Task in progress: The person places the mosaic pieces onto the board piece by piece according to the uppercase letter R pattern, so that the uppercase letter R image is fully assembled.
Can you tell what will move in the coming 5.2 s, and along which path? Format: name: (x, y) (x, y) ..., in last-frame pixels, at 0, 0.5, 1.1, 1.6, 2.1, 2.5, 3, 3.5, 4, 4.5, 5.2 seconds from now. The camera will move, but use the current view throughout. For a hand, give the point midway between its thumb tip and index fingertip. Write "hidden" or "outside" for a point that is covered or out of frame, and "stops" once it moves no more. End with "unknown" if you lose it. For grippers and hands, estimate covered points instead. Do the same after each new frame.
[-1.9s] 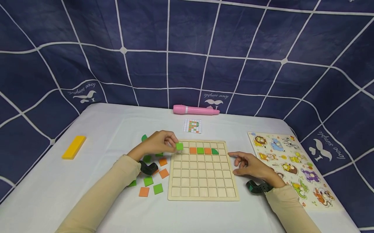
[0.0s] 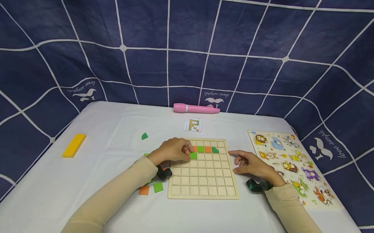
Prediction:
orange square tile: hidden (138, 167) (138, 167) (138, 167) (138, 167) (138, 167) (140, 165) (147, 154) (168, 154) (184, 158) (193, 163)
left hand: (188, 159) (173, 157) (145, 161) (138, 161) (132, 168) (132, 169) (133, 168) (140, 158) (161, 158) (179, 162) (188, 166)

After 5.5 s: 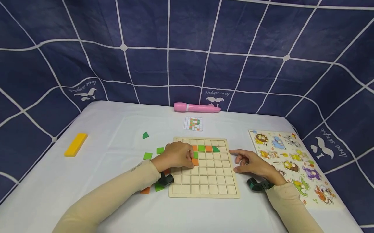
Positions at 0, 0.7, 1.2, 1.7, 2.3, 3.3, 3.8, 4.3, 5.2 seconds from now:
light green square tile: (148, 156) (148, 156) (148, 156) (148, 156) (148, 156) (148, 155) (150, 151) (167, 147) (193, 153)
left hand: (191, 165) (189, 165) (172, 156) (144, 150) (143, 151) (142, 158) (145, 154) (161, 150) (189, 157)

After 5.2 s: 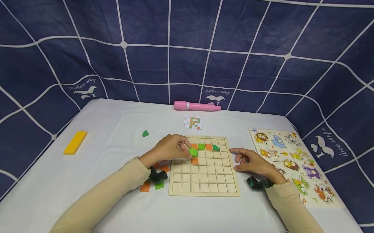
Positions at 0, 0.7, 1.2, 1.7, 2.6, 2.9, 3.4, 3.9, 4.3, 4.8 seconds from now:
light green square tile: (193, 152) (200, 160) stops
orange square tile: (156, 166) (156, 166) (156, 166) (156, 166) (156, 166) (156, 166) (156, 166) (156, 166) (155, 166) (155, 158)
left hand: (189, 155) (198, 163) (199, 164) (198, 164) (161, 161) (156, 159) (152, 161) (149, 166) (148, 167) (148, 161)

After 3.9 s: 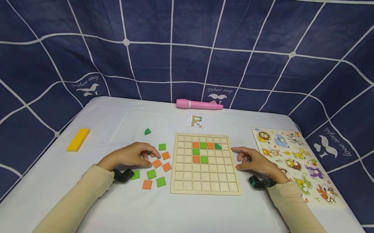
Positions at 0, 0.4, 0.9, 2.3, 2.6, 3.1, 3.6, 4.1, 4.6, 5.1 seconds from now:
orange square tile: (157, 164) (157, 164) (157, 157) (187, 148) (196, 148) (208, 154) (213, 159) stops
left hand: (151, 164) (150, 165) (150, 159) (181, 151) (191, 152) (203, 157) (207, 162) stops

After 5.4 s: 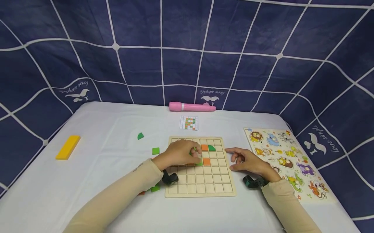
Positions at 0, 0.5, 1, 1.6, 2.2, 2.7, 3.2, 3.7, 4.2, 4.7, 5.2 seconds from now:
dark green quarter-circle tile: (140, 136) (140, 136) (140, 136) (140, 136) (140, 136) (138, 137) (140, 141) (160, 142) (184, 146) (204, 153) (213, 158)
left hand: (199, 160) (173, 150) (150, 139) (139, 131) (136, 134) (134, 138) (136, 140) (155, 143) (180, 147) (201, 154) (210, 159)

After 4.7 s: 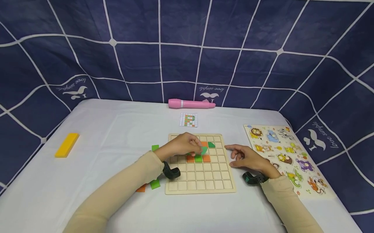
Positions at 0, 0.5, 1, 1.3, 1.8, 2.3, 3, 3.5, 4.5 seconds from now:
dark green quarter-circle tile: (203, 150) (212, 155) stops
left hand: (200, 151) (210, 156) (212, 159) (212, 159) (211, 159) (209, 158) (179, 150) (162, 139) (152, 148)

